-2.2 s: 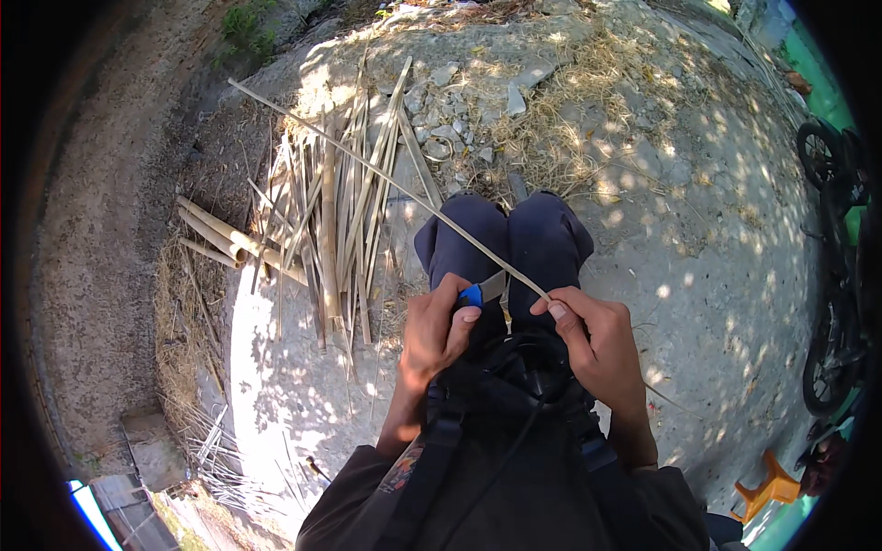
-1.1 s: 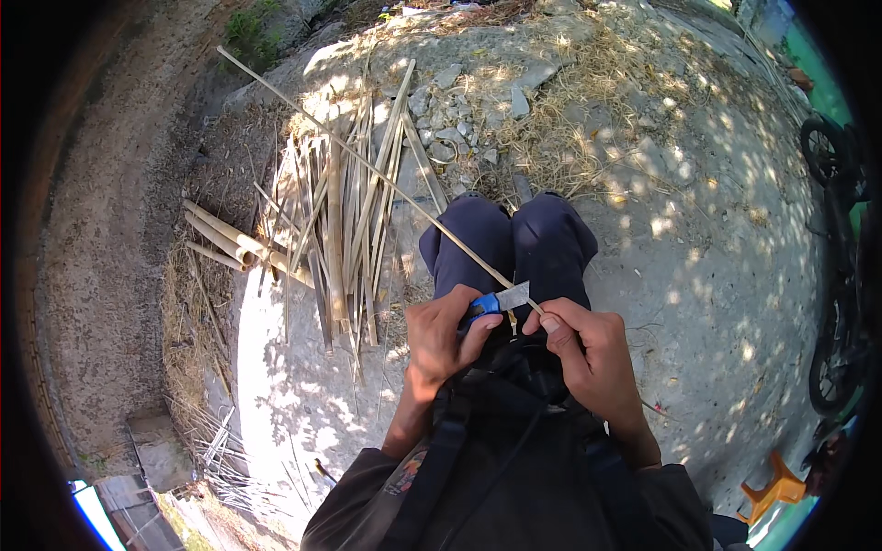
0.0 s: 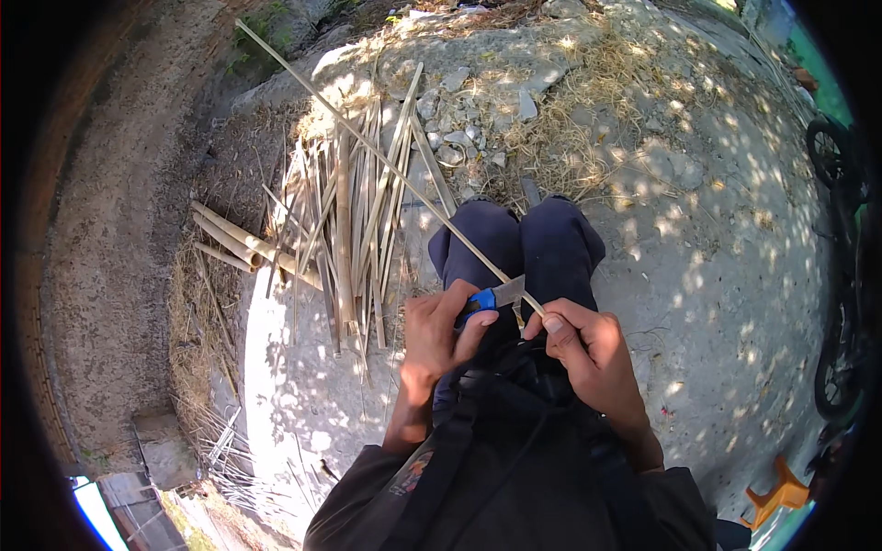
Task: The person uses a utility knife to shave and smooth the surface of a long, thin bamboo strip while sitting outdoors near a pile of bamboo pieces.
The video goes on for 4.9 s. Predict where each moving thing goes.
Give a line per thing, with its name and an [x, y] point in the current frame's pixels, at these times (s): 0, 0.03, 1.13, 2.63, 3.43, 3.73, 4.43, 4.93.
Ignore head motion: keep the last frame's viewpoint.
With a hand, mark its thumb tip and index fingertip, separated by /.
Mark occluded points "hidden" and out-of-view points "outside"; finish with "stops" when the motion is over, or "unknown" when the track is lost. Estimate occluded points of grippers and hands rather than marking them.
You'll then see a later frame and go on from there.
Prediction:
blue utility knife: [481, 300] [481, 300] [304, 248] [300, 237] [480, 303] [479, 291] [287, 237] [483, 302]
long thin bamboo strip: [441, 216] [441, 218] [462, 229] [459, 239] [446, 246] [460, 237] [512, 238] [456, 245]
left hand: [499, 311]/[475, 303] [500, 312]/[476, 304] [296, 255]/[327, 266] [301, 244]/[328, 265] [498, 314]/[475, 309] [497, 298]/[469, 298] [284, 244]/[308, 267] [492, 311]/[474, 306]
right hand: [548, 319]/[536, 334] [547, 319]/[535, 334] [562, 347]/[549, 364] [567, 344]/[557, 342] [545, 326]/[536, 309] [549, 323]/[545, 304] [591, 326]/[585, 314] [557, 322]/[546, 305]

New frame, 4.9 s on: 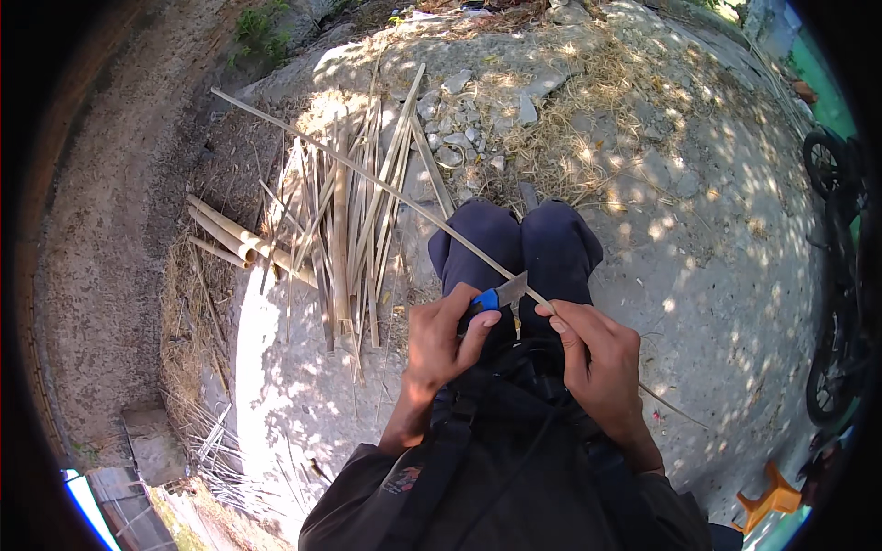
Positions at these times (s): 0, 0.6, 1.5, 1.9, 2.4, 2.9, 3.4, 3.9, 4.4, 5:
blue utility knife: [487, 299] [485, 275] [270, 209] [291, 265] [416, 349] [376, 322] [373, 244] [427, 221] [459, 204] [452, 210]
long thin bamboo strip: [463, 241] [488, 231] [490, 298] [705, 267] [620, 275] [648, 248] [606, 183] [531, 239] [563, 235] [506, 212]
left hand: [496, 308]/[478, 303] [498, 281]/[473, 283] [268, 215]/[284, 241] [276, 255]/[294, 272] [398, 327]/[411, 338] [351, 293]/[367, 306] [409, 235]/[396, 254] [512, 226]/[466, 244] [543, 222]/[498, 230] [500, 208]/[481, 227]
right hand: [561, 319]/[550, 303] [565, 319]/[557, 302] [630, 363]/[622, 364] [722, 326]/[709, 330] [630, 315]/[623, 318] [652, 302]/[641, 301] [638, 297]/[624, 286] [608, 316]/[604, 294] [634, 312]/[638, 289] [603, 301]/[594, 288]

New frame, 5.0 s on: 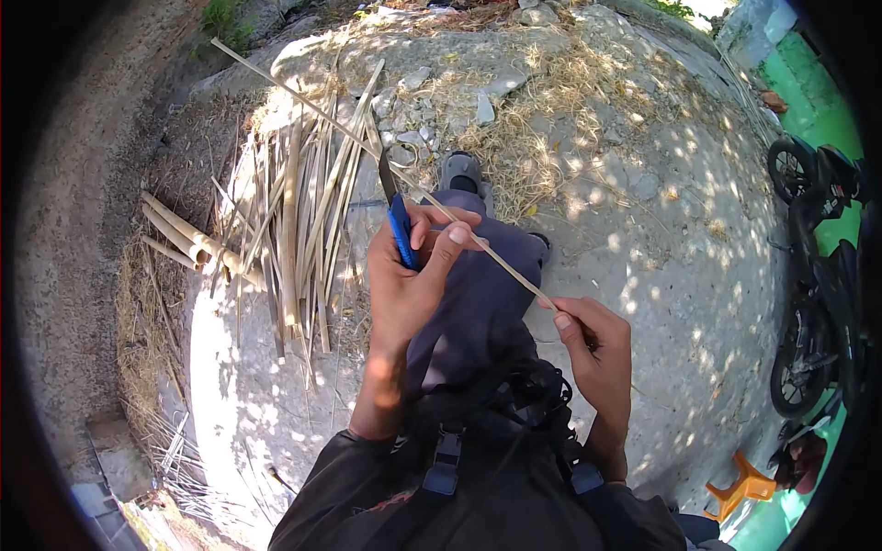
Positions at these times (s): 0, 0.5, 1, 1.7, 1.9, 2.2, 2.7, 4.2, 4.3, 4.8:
blue utility knife: [398, 220] [370, 224] [389, 247] [394, 241] [398, 237] [399, 233] [386, 224] [332, 240] [328, 238] [398, 258]
long thin bamboo strip: [458, 222] [392, 191] [392, 190] [392, 192] [390, 194] [390, 192] [379, 188] [398, 228] [403, 225] [405, 212]
left hand: [451, 219]/[430, 239] [371, 227]/[381, 240] [403, 253]/[394, 251] [406, 252]/[394, 237] [408, 246]/[398, 235] [406, 245]/[390, 233] [396, 237]/[377, 229] [389, 227]/[364, 242] [381, 223]/[360, 240] [412, 263]/[406, 261]
right hand: [561, 315]/[552, 301] [462, 234]/[445, 239] [435, 224]/[423, 231] [446, 252]/[431, 254] [450, 249]/[434, 258] [450, 253]/[438, 254] [449, 257]/[438, 257] [472, 267]/[474, 256] [470, 253]/[474, 246] [452, 231]/[454, 227]

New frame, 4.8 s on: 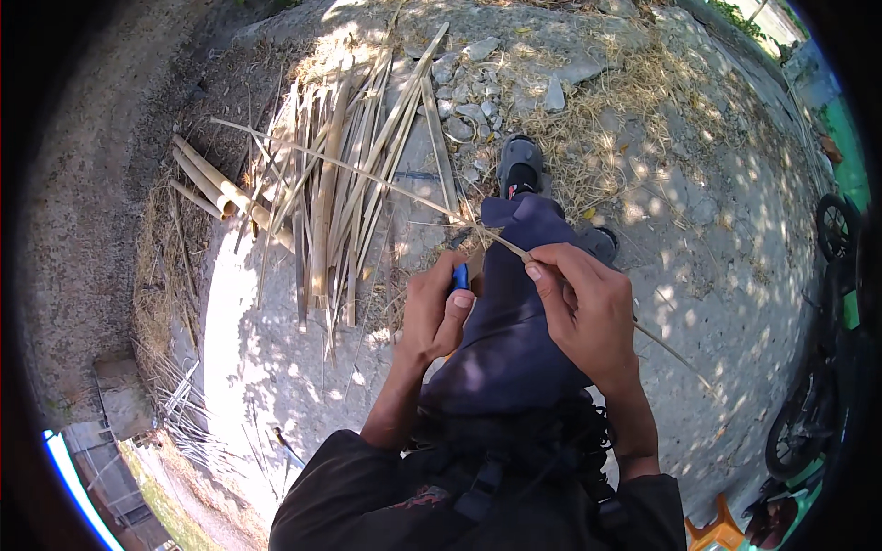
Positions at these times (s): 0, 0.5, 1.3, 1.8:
blue utility knife: [460, 275] [493, 271] [479, 261] [308, 201]
long thin bamboo strip: [482, 230] [494, 241] [500, 245] [505, 255]
left hand: [479, 289]/[468, 277] [506, 284]/[486, 278] [489, 267]/[466, 270] [312, 203]/[321, 219]
right hand: [537, 266]/[539, 261] [533, 273]/[535, 260] [531, 276]/[533, 258] [543, 287]/[545, 269]

